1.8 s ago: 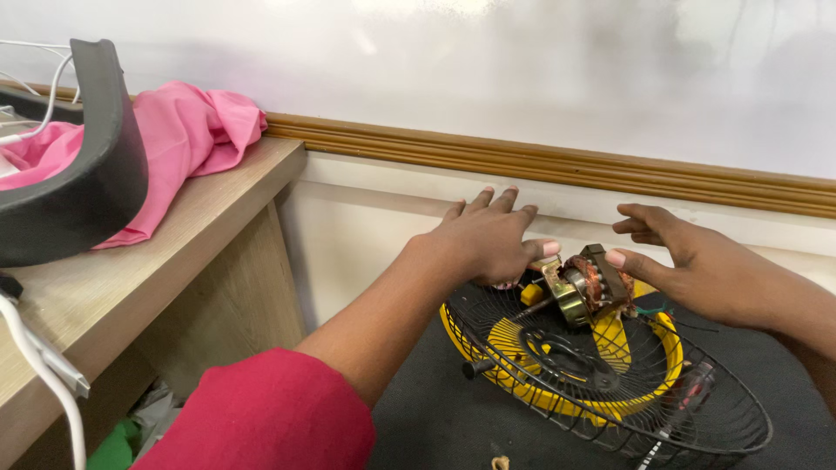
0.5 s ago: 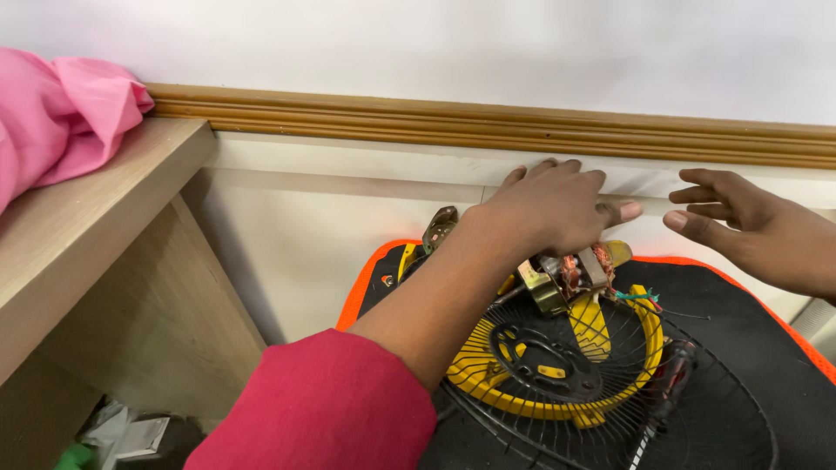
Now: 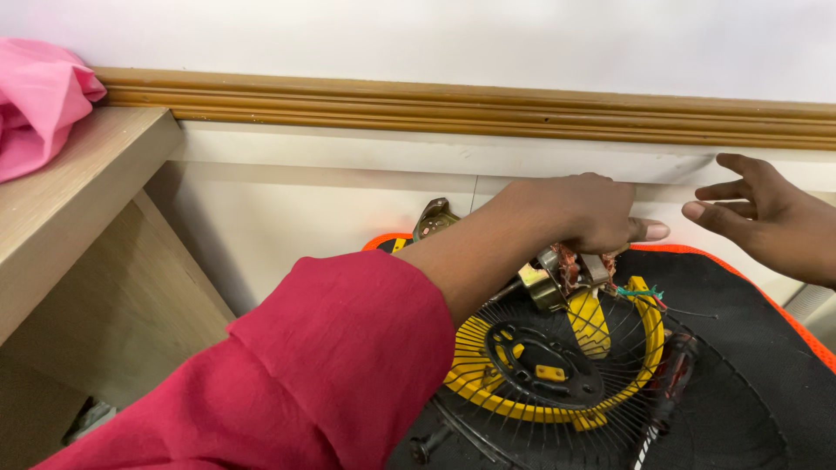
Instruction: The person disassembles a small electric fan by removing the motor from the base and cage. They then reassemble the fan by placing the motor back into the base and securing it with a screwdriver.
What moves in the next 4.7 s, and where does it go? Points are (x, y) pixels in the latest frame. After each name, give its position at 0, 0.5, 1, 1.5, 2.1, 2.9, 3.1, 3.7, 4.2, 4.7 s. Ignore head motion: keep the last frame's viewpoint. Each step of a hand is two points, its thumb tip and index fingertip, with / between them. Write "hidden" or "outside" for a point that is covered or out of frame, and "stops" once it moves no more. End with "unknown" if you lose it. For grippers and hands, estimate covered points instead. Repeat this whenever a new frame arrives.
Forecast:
metal fan motor with copper coils: (564, 274) (564, 274) (578, 307) (602, 312) (597, 284) (558, 294) (549, 288) (557, 300) (588, 319) (596, 320)
black wire fan cage: (588, 385) (588, 385) (605, 428) (625, 465) (630, 420) (565, 377) (570, 366) (574, 371) (590, 389) (575, 380)
screwdriver with black and red handle: (667, 396) (667, 396) (667, 396) (657, 415) (675, 383) (761, 357) (738, 349) (667, 325) (632, 286) (658, 287)
left hand: (666, 234)/(610, 228) (672, 238)/(626, 201) (587, 265)/(548, 242) (600, 330)/(565, 282) (581, 298)/(558, 254) (416, 279)/(408, 288) (411, 277)/(405, 287) (407, 270)/(401, 275) (434, 280)/(427, 281) (416, 280)/(412, 280)
right hand: (685, 207)/(735, 162) (679, 219)/(733, 171) (665, 307)/(668, 270) (720, 348)/(695, 335) (787, 372)/(759, 383) (638, 280)/(640, 263) (539, 335)/(587, 236) (571, 338)/(576, 251) (604, 363)/(597, 264) (615, 355)/(621, 257)

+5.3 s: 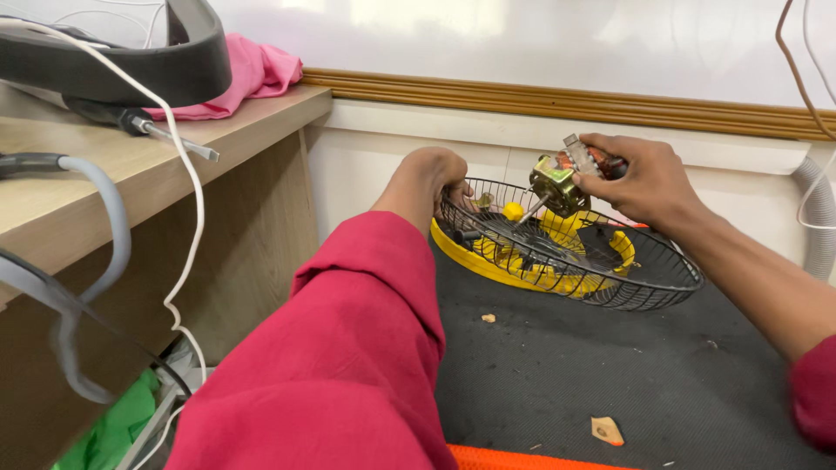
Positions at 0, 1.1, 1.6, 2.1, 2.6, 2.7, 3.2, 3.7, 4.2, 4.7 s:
metal fan motor with copper coils: (568, 176) (568, 180) (585, 195) (589, 191) (590, 205) (587, 201) (611, 191) (617, 189) (689, 162) (670, 227)
black wire fan cage: (562, 248) (556, 258) (557, 259) (551, 256) (565, 254) (560, 256) (556, 245) (561, 248) (535, 209) (535, 196)
screwdriver with black and red handle: (615, 170) (613, 180) (626, 201) (631, 196) (627, 208) (629, 205) (703, 260) (694, 262) (731, 254) (724, 299)
left hand: (461, 185)/(461, 190) (533, 228)/(525, 210) (531, 221)/(532, 209) (535, 216)/(541, 207) (497, 195)/(480, 185) (482, 178)/(476, 174) (493, 157)/(499, 150) (491, 176)/(492, 165) (440, 161)/(435, 154) (436, 162)/(432, 166)
right hand: (574, 180)/(579, 136) (579, 192)/(583, 141) (587, 215)/(600, 158) (588, 231)/(584, 149) (587, 236)/(586, 170) (585, 230)/(584, 165) (607, 197)/(617, 157) (610, 189)/(647, 159) (717, 149)/(736, 167) (693, 203)/(705, 218)

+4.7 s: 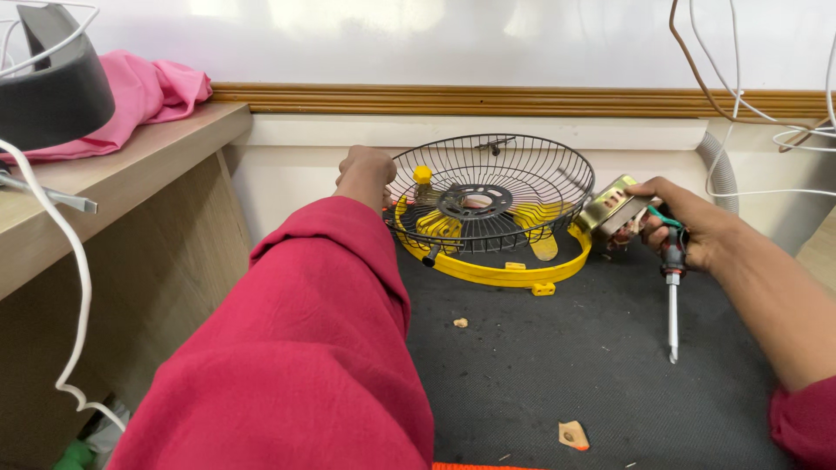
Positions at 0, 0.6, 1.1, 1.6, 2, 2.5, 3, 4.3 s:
metal fan motor with copper coils: (617, 213) (569, 241) (560, 272) (576, 278) stops
black wire fan cage: (486, 196) (472, 191) (471, 196) (477, 192) (487, 145) (495, 190) (461, 186) (461, 158)
screwdriver with black and red handle: (673, 275) (693, 281) (700, 305) (638, 263) (544, 233) (654, 233) (678, 274) (647, 290)
yellow plastic motor housing: (438, 228) (438, 228) (438, 228) (438, 228) (436, 238) (567, 170) (575, 224) (543, 233)
left hand: (381, 172)/(378, 176) (362, 204)/(376, 214) (363, 205)/(378, 215) (365, 205)/(381, 215) (377, 193)/(387, 194) (381, 185)/(389, 195) (362, 128)/(364, 119) (396, 102)/(395, 71)
right hand: (634, 188)/(646, 201) (574, 243)/(563, 202) (579, 301)/(549, 230) (542, 219)/(540, 234) (470, 245)/(513, 245) (588, 159)/(585, 173) (593, 206)/(578, 220) (553, 216)/(547, 226)

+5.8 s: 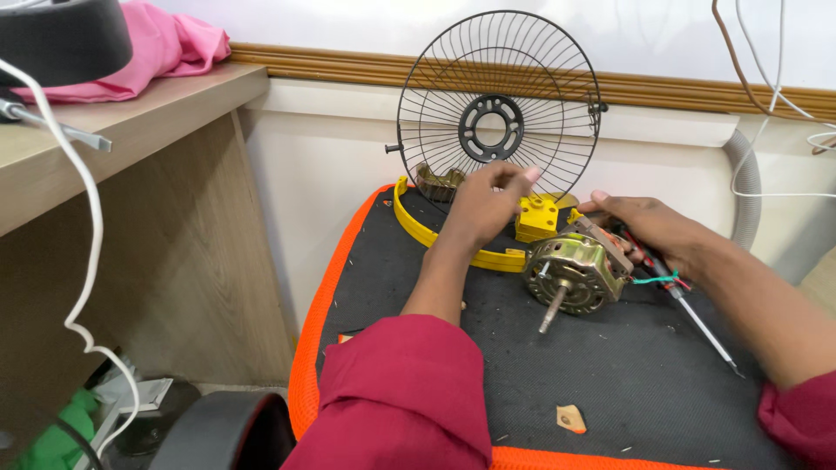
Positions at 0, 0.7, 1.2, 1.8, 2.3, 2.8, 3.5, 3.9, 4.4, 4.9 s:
metal fan motor with copper coils: (577, 269) (575, 271) (565, 259) (551, 163) (496, 187) (481, 212) (499, 214) (511, 208) (514, 199) (495, 211)
screwdriver with black and red handle: (673, 290) (762, 372) (771, 357) (697, 307) (602, 288) (624, 306) (634, 289) (609, 278) (635, 250) (604, 246)
yellow plastic motor housing: (537, 218) (542, 227) (547, 236) stops
left hand: (532, 173)/(523, 176) (576, 191)/(571, 231) (546, 173)/(550, 219) (452, 149)/(484, 165) (460, 146)/(484, 159) (455, 175)/(454, 171) (502, 182)/(479, 179) (506, 171)/(491, 173) (541, 220)/(507, 151) (526, 231)/(480, 179)
right hand: (593, 194)/(575, 215) (627, 266)/(575, 255) (585, 295)/(574, 219) (567, 174)/(567, 149) (507, 204)/(530, 173) (518, 222)/(515, 200) (593, 189)/(574, 198) (582, 198)/(569, 208) (663, 210)/(665, 196) (625, 213)/(631, 209)

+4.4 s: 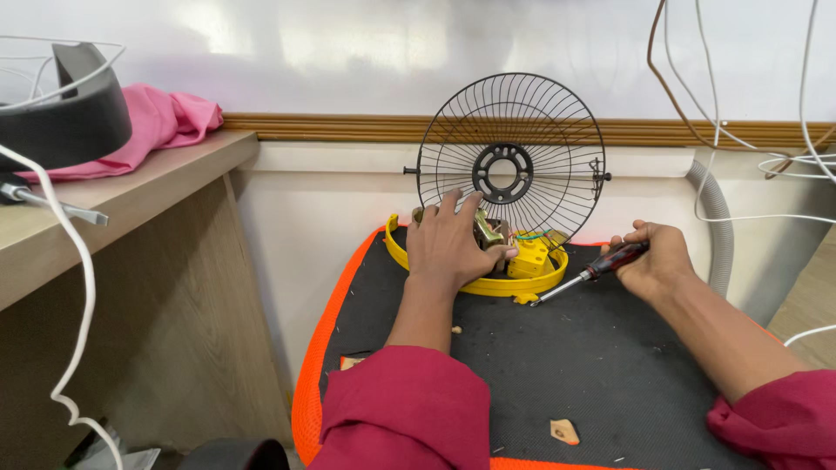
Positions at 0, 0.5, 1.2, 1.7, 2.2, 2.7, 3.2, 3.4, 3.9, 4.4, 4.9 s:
metal fan motor with copper coils: (489, 236) (475, 250) (478, 249) (479, 248) (478, 246) (479, 253) (483, 251) (486, 253) (497, 249) (510, 229) (501, 233)
screwdriver with black and red handle: (590, 273) (568, 274) (571, 279) (573, 287) (517, 309) stops
left hand: (513, 254)/(475, 193) (502, 265)/(456, 220) (503, 256)/(456, 217) (503, 250)/(458, 217) (499, 244)/(457, 223) (487, 258)/(465, 227) (481, 286)/(460, 227) (477, 286)/(469, 224) (495, 277)/(477, 211) (487, 199)/(483, 234) (474, 199)/(470, 217)
right hand: (632, 237)/(633, 224) (599, 243)/(606, 238) (555, 228)/(552, 226) (606, 253)/(599, 259) (565, 232)/(562, 228) (506, 271)/(482, 233) (491, 285)/(497, 237) (493, 289)/(497, 230) (493, 285)/(506, 225) (502, 262)/(523, 209) (497, 267)/(520, 206)

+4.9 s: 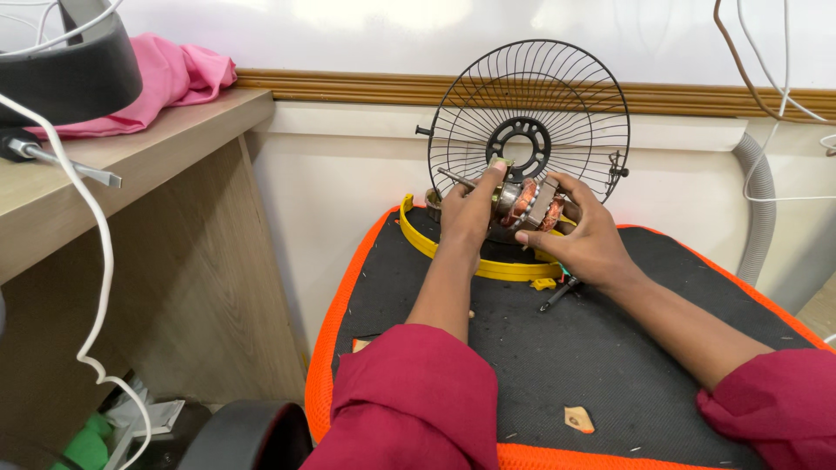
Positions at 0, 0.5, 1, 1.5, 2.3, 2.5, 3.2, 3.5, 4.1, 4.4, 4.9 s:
metal fan motor with copper coils: (526, 204) (530, 205) (534, 204) (540, 205) (544, 208) (545, 204) (542, 205) (531, 200) (552, 207) (554, 209) (547, 205)
left hand: (501, 165)/(493, 185) (523, 177)/(508, 191) (535, 185)/(506, 199) (536, 181)/(513, 220) (541, 189)/(529, 172) (538, 189)/(528, 172) (559, 204)/(533, 174) (523, 180)/(525, 175) (521, 179)/(550, 187) (520, 172)/(554, 194) (510, 172)/(548, 189)
right hand: (521, 240)/(549, 175) (522, 241)/(548, 182) (524, 234)/(547, 183) (532, 229)/(565, 178) (549, 213)/(569, 186) (545, 215)/(573, 179) (554, 217)/(578, 176) (585, 182)/(578, 165) (598, 172)/(556, 184) (588, 179)/(564, 193) (584, 188)/(559, 183)

